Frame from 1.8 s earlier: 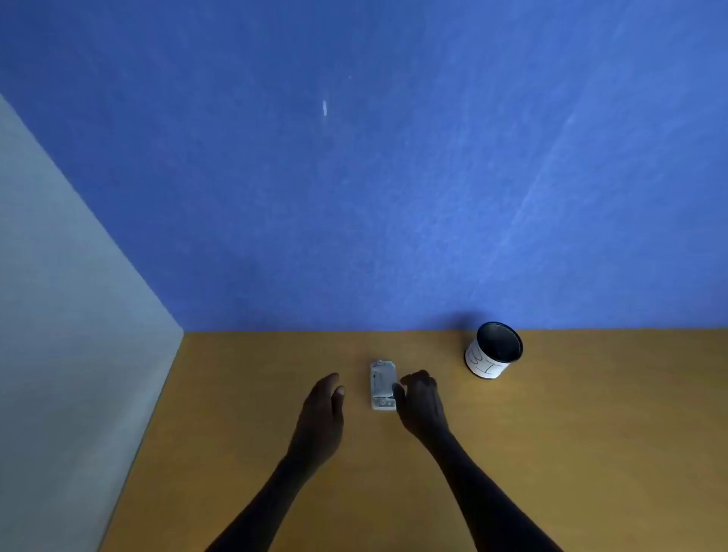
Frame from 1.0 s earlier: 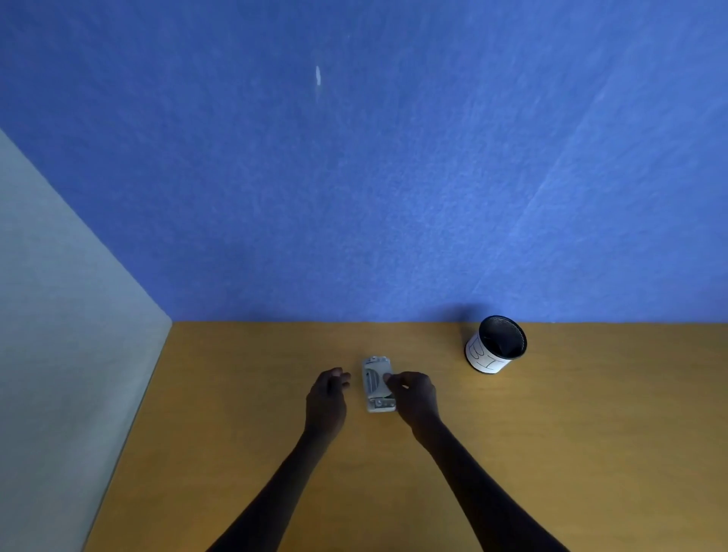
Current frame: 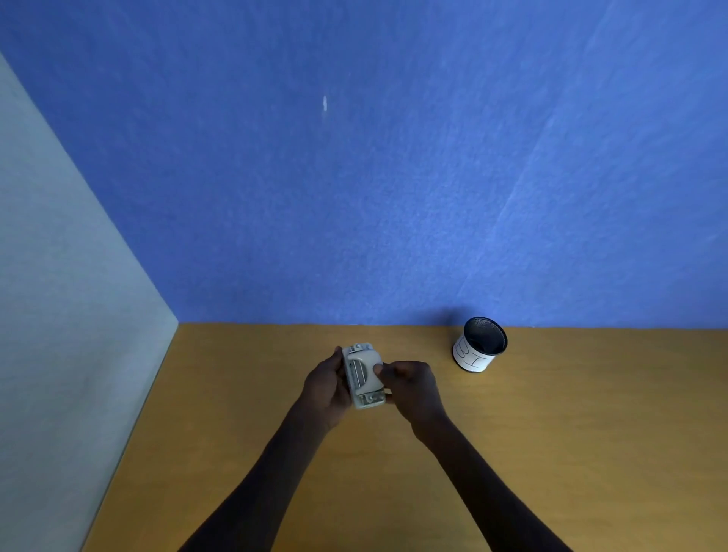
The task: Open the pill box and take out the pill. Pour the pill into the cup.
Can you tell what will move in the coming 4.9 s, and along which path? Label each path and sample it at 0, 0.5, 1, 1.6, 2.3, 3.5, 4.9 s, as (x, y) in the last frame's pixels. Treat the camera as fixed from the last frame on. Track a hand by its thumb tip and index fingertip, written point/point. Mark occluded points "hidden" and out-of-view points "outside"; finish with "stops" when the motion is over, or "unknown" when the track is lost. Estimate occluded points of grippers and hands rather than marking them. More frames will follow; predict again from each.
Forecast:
small grey hole punch (pill box top): (364, 376) (377, 352) (378, 350) (368, 358) (370, 351) (384, 375) hidden
clear plastic tray (pill box base): hidden hidden hidden hidden (351, 370) (331, 370) (391, 365)
left hand: (344, 349)/(369, 356) (363, 361)/(377, 347) (361, 361)/(374, 346) (346, 341)/(371, 342) (345, 349)/(363, 347) (316, 358)/(333, 355) (381, 357)/(392, 352)
right hand: (377, 367)/(373, 379) (388, 344)/(383, 361) (388, 341)/(385, 356) (382, 350)/(377, 356) (388, 347)/(380, 357) (392, 370)/(392, 380) (410, 386)/(399, 382)

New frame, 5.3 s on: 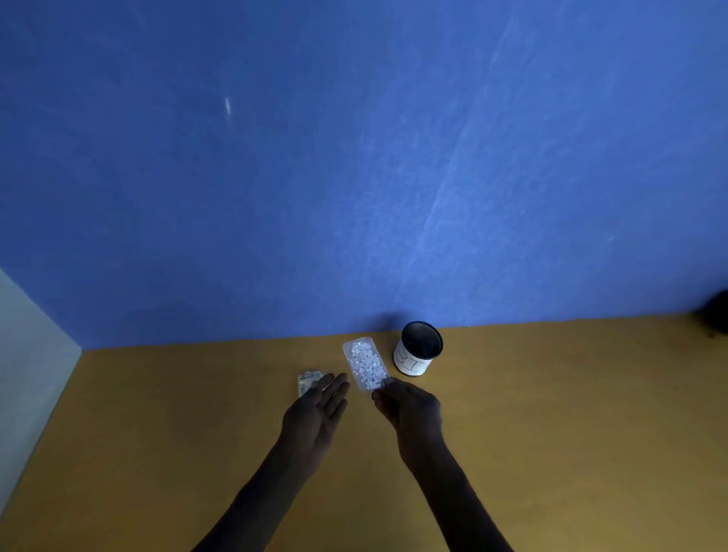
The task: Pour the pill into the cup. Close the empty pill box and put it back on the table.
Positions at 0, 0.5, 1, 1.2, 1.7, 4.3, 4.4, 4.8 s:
clear plastic tray (pill box base): (366, 364) (431, 345) (424, 343) (422, 343) (421, 343) hidden (355, 369) (311, 374)
left hand: (322, 388)/(333, 381) (328, 389)/(346, 385) (329, 383)/(348, 379) (324, 367)/(345, 363) (316, 350)/(336, 348) unknown
right hand: (386, 384)/(379, 382) (451, 362)/(448, 366) (439, 334)/(448, 346) (423, 327)/(445, 332) (437, 322)/(434, 324) unknown

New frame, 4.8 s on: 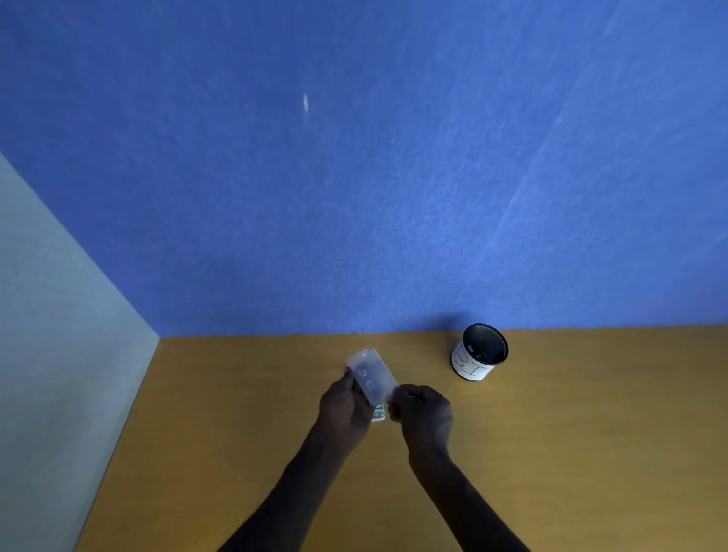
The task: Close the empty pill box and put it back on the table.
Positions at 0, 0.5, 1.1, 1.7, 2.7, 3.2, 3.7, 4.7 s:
small grey hole punch (pill box top): (379, 412) (368, 392) (376, 391) (367, 436) (410, 494) (392, 468) (394, 469) (402, 468)
clear plastic tray (pill box base): (372, 377) (340, 381) (340, 389) (354, 401) hidden hidden hidden hidden
left hand: (352, 368)/(371, 367) (330, 372)/(343, 370) (331, 381)/(340, 378) (346, 388)/(366, 385) (378, 408)/(396, 401) (371, 396)/(388, 388) (379, 391)/(393, 383) (385, 409)/(400, 402)
right hand: (398, 395)/(391, 403) (378, 391)/(384, 407) (381, 395)/(385, 403) (380, 394)/(384, 399) (398, 405)/(403, 415) (405, 425)/(399, 423) (403, 420)/(392, 411) (404, 366)/(395, 377)

